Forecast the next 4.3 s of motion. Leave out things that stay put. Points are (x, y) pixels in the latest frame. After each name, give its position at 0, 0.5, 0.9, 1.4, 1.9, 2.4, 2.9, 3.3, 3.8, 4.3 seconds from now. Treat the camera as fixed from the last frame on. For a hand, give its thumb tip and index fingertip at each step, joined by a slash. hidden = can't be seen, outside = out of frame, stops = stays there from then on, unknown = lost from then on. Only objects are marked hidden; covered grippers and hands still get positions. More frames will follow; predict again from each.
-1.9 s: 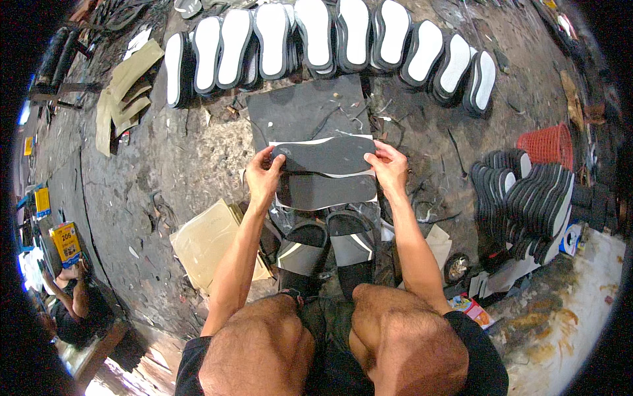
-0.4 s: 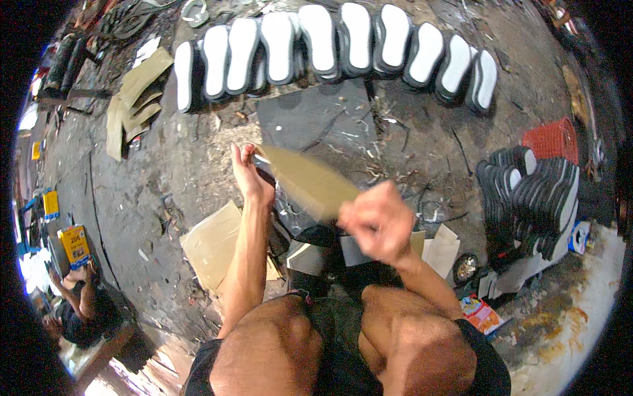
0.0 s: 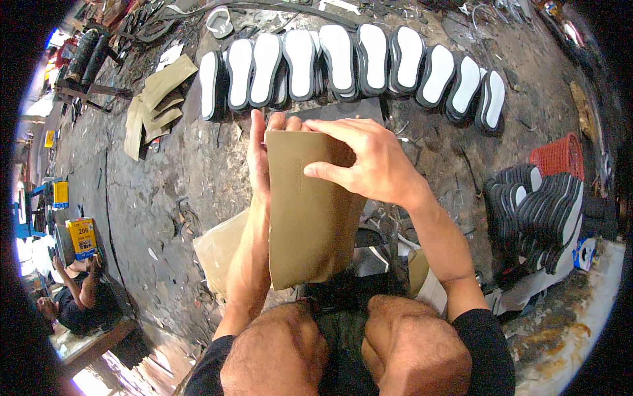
tan sheet with white backing: (312, 208) (324, 219) (335, 219) (344, 233) (210, 132) (160, 94) stops
tan sheet with white backing: (223, 252) (223, 252) (223, 252) (223, 252) (223, 252) (223, 252) (225, 246) (233, 244) (231, 253) (271, 219)
stack of tan sheets: (223, 255) (223, 255) (223, 255) (223, 255) (223, 255) (246, 255) (213, 263) (222, 260) (228, 262) (230, 254)
black sole with white pad: hidden (323, 169) (336, 160) hidden hidden hidden hidden hidden hidden hidden
left hand: (252, 109)/(272, 136) (329, 220)/(322, 173) (332, 227)/(323, 182) (324, 187)/(330, 174) (138, 148)/(147, 144) (213, 271)/(215, 269) (206, 278)/(191, 272) (206, 278)/(185, 263) (215, 281)/(188, 267) (212, 268)/(197, 259)
right hand: (320, 165)/(317, 126) (353, 195)/(356, 188) (352, 192)/(359, 165) (350, 193)/(344, 178) (379, 129)/(373, 110) (285, 224)/(280, 214) (233, 293)/(224, 285) (239, 264)/(243, 260) (245, 288)/(241, 262) (305, 215)/(309, 217)

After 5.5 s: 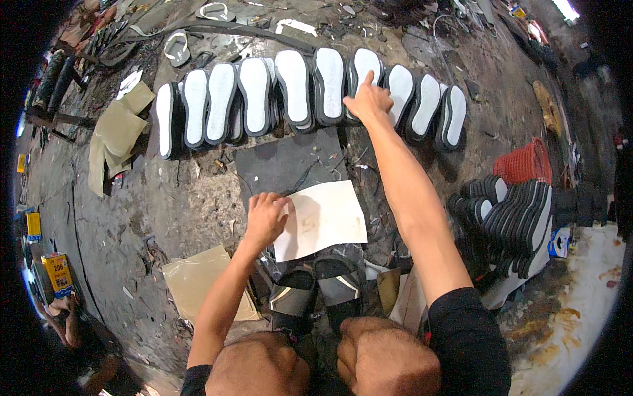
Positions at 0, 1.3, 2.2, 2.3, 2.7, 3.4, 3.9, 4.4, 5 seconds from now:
tan sheet with white backing: (319, 219) (306, 223) (306, 223) (306, 223) (309, 224) (323, 206) (263, 198) (300, 215) (292, 211)
black sole with white pad: (367, 77) (372, 158) (308, 205) (308, 205) (307, 205) hidden hidden hidden (297, 229)
left hand: (285, 219)/(286, 195) (269, 233)/(252, 219) (269, 221)/(260, 215) (269, 220)/(260, 214) (269, 220)/(258, 212) (313, 277)/(294, 242) (260, 237)/(253, 213) (294, 286)/(286, 260) (305, 264)/(306, 232)
right hand: (344, 99)/(374, 76) (349, 182)/(348, 151) (349, 203)/(355, 189) (349, 203)/(355, 190) (347, 202)/(352, 190) (315, 218)/(328, 200) (303, 226)/(298, 200) (358, 153)/(345, 142) (335, 209)/(339, 189)

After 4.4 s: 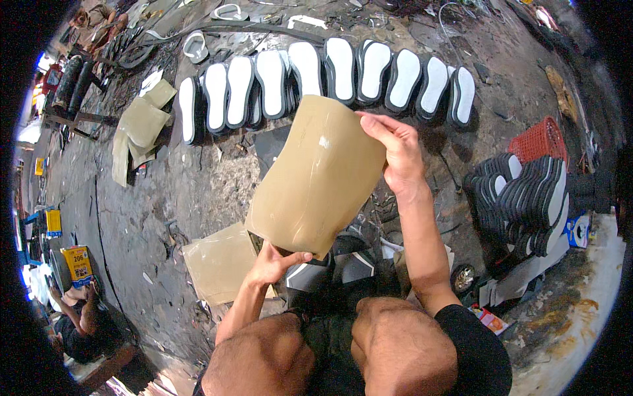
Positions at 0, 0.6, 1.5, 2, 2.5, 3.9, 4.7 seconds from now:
tan sheet with white backing: (316, 176) (313, 185) (320, 200) (320, 200) (320, 200) (320, 205) (297, 253)
black sole with white pad: hidden (319, 207) (330, 221) (330, 221) (330, 221) (321, 222) hidden
black sole with white pad: (374, 69) (374, 69) (381, 65) (341, 158) (320, 187) (316, 194) (274, 202)
left hand: (312, 256)/(305, 231) (324, 239)/(326, 206) (324, 237)/(317, 210) (297, 193)/(305, 190) (285, 195)/(276, 189) (259, 189)/(266, 186) (228, 164)/(272, 172)
right hand: (368, 120)/(358, 113) (354, 185)/(358, 167) (371, 63)/(380, 66) (324, 180)/(351, 136) (361, 183)/(365, 168) (350, 207)/(365, 196) (304, 214)/(304, 205)

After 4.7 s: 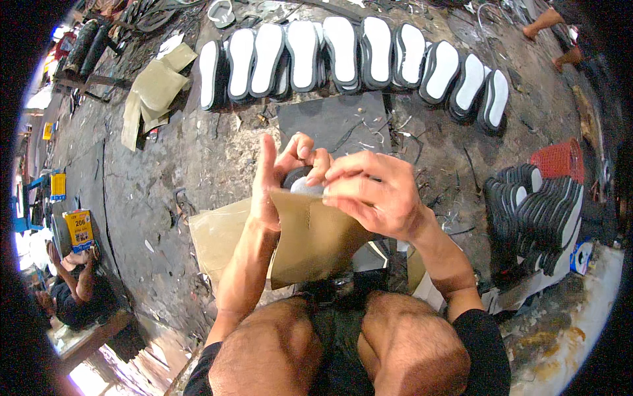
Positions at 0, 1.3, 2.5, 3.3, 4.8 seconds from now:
tan sheet with white backing: (315, 238) (170, 98) stops
tan sheet with white backing: (222, 241) (222, 241) (247, 223) (347, 198) (344, 196)
black sole with white pad: (441, 70) (441, 70) (441, 70) (441, 70) (453, 62)
left hand: (253, 136)/(302, 149) (165, 204)/(161, 203) (206, 272)/(189, 259) (305, 230)/(283, 211) (308, 183)/(298, 163)
right hand: (333, 200)/(335, 190) (332, 179)/(332, 158) (277, 205)/(277, 208) (424, 176)/(435, 162) (441, 64)/(441, 75)

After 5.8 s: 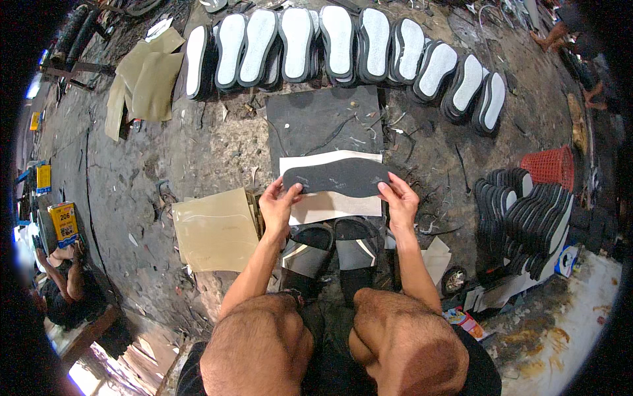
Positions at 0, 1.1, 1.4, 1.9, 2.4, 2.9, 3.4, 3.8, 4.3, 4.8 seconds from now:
tan sheet with white backing: (331, 195) (331, 195) (327, 191) (325, 153) (307, 124) (334, 148) (329, 153) (328, 161) (326, 178) (326, 178)
black sole with white pad: (335, 177) (330, 171) (327, 171) hidden hidden hidden (312, 170) (338, 182) (329, 198) (329, 198)
black sole with white pad: (436, 70) (436, 70) (436, 70) (436, 70) (436, 70) (436, 70) (436, 70) (442, 68) (437, 64) (336, 160)
left hand: (299, 186)/(288, 176) (288, 175)/(279, 168) (289, 175)/(276, 167) (315, 237)/(288, 202) (297, 181)/(297, 167) (317, 238)/(308, 205) (333, 235)/(337, 204) (310, 208)/(320, 182) (317, 213)/(315, 183) (296, 175)/(289, 161)
right hand: (382, 184)/(388, 173) (371, 180)/(379, 171) (371, 177)/(387, 168) (350, 167)/(348, 153) (341, 172)/(339, 146) (402, 105)/(393, 99) (342, 188)/(340, 168) (417, 78)/(444, 73) (430, 63)/(431, 70) (374, 161)/(387, 143)

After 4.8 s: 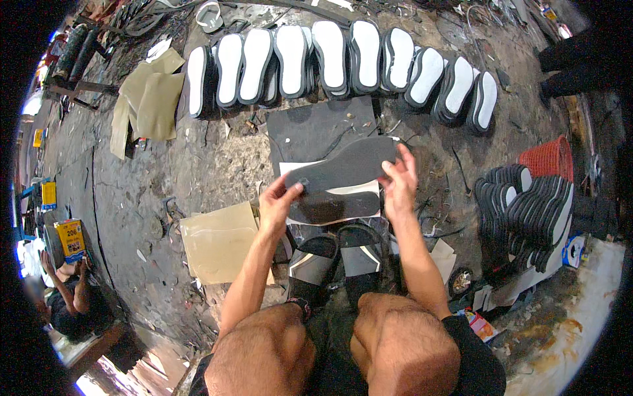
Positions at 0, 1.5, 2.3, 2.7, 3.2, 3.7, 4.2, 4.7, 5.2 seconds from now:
tan sheet with white backing: (331, 191) (336, 191) (288, 218) (304, 248) (321, 237) (332, 224) (339, 231) (345, 243) (155, 96)
black sole with white pad: (342, 168) (338, 175) (315, 180) (285, 187) (314, 186) hidden hidden hidden hidden
left hand: (304, 184)/(296, 171) (290, 183)/(286, 171) (220, 121)/(246, 140) (245, 131)/(268, 156) (319, 224)/(278, 152) (317, 208)/(300, 166) (321, 206)/(321, 184) (326, 177)/(325, 177) (119, 183)/(126, 173)
right hand: (379, 168)/(390, 150) (368, 179)/(385, 163) (324, 236)/(318, 190) (319, 214)/(330, 198) (348, 209)/(353, 205) (350, 214)/(356, 163) (350, 210)/(350, 192) (340, 194)/(343, 194) (357, 154)/(355, 137)

